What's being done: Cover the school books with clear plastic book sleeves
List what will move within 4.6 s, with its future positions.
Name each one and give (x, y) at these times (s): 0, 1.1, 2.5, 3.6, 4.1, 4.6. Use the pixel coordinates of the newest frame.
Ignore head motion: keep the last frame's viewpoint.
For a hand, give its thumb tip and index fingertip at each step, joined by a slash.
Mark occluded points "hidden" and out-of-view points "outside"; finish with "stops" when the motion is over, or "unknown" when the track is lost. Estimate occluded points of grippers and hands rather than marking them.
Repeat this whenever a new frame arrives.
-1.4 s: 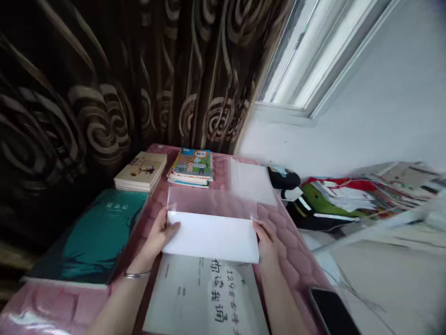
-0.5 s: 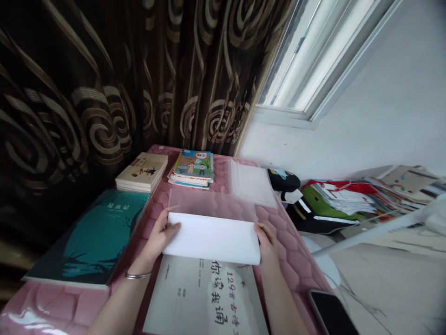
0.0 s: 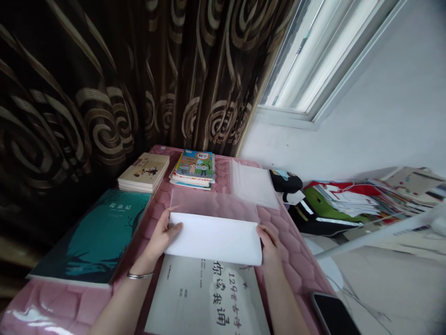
right hand: (256, 228)/(255, 233) (249, 227)/(249, 232) (246, 227)/(247, 234) stops

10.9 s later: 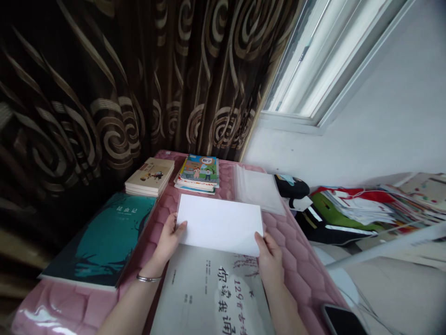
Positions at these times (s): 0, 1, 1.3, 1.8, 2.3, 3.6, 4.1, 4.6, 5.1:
clear plastic book sleeve: (220, 217) (220, 217) (219, 217) (216, 215) (213, 219) stops
left hand: (188, 222)/(183, 218) (187, 221)/(184, 219) (188, 220)/(185, 218) (188, 225)/(181, 214) (183, 222)/(179, 212) (213, 227)/(211, 213) (195, 217)/(191, 208) (203, 214)/(198, 203) (198, 215)/(197, 203)
right hand: (255, 233)/(255, 238) (257, 234)/(255, 238) (256, 230)/(252, 239) (250, 218)/(247, 224) (244, 219)/(244, 223) (219, 226)/(220, 216) (220, 226)/(222, 215) (222, 227)/(222, 215) (199, 213)/(202, 206)

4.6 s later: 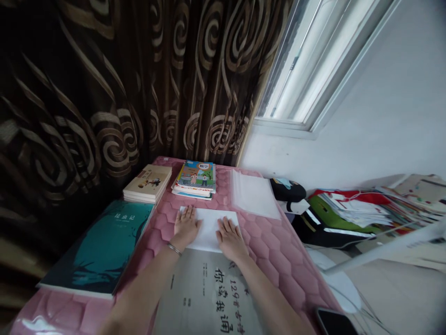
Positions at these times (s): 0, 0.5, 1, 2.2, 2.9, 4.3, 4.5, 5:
left hand: (200, 220)/(195, 208) (195, 221)/(194, 209) (198, 220)/(194, 208) (194, 222)/(195, 209) (193, 239)/(191, 227) stops
right hand: (218, 232)/(219, 220) (195, 219)/(199, 212) unknown

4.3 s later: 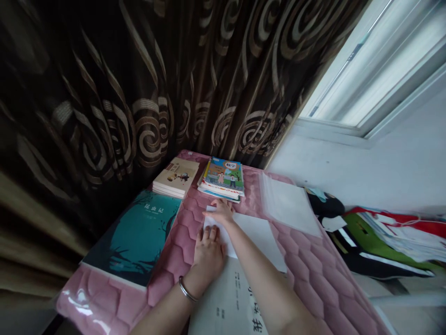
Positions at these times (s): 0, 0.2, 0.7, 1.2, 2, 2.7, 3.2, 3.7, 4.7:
clear plastic book sleeve: (243, 235) (245, 236) (243, 235) (242, 235) (234, 228) stops
left hand: (222, 243)/(219, 228) (221, 243)/(219, 229) (223, 242)/(219, 229) (222, 243)/(220, 231) (257, 254)/(254, 239) (274, 254)/(266, 237) (274, 255)/(265, 236) unknown
right hand: (205, 213)/(211, 206) (205, 206)/(211, 205) (206, 219)/(210, 206) (207, 212)/(211, 203) (261, 244)/(260, 232) (264, 218)/(274, 224) (267, 234)/(271, 233) (265, 220)/(270, 226) unknown

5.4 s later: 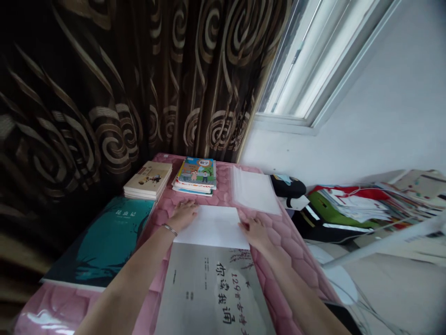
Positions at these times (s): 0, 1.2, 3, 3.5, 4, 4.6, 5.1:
clear plastic book sleeve: (210, 224) (203, 223) (180, 240) (193, 242) (206, 257) (205, 258) (209, 258)
left hand: (194, 214)/(199, 207) (181, 206)/(180, 204) unknown

